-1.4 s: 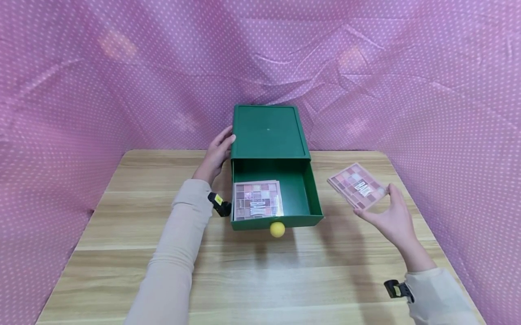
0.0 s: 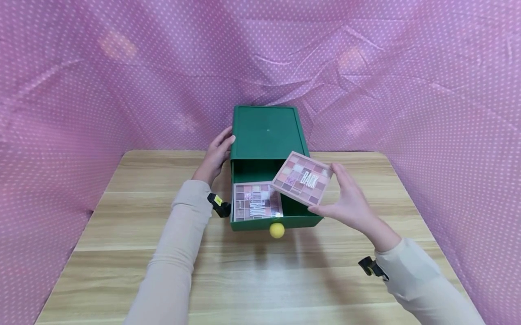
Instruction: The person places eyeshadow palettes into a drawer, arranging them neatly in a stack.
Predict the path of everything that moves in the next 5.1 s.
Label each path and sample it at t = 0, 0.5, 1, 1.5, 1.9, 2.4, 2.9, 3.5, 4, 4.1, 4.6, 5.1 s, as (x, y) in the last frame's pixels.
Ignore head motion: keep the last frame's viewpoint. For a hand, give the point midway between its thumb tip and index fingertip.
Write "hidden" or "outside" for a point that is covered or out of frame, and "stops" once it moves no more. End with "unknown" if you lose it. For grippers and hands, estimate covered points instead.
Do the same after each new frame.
pink eyeshadow palette: (303, 179) (287, 185) (276, 191) (270, 193) (268, 193) (264, 194) (260, 197) stops
right hand: (314, 186) (301, 189) (291, 192) (283, 190) (282, 190) (277, 194) (273, 197) (271, 194) (275, 202) (275, 208) (266, 236) (265, 256)

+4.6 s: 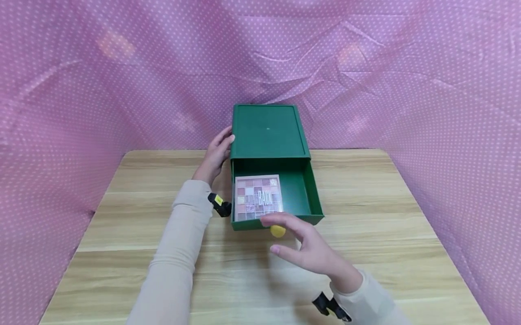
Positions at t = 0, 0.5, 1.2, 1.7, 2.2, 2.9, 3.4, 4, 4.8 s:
green drawer with yellow knob: (276, 196) (276, 196) (276, 196) (276, 195) (276, 192) (274, 184) (272, 178) (271, 174) (270, 171)
right hand: (264, 233) (262, 253) (270, 243) (272, 232) (271, 228) (269, 214) (265, 200) (264, 190) (265, 180)

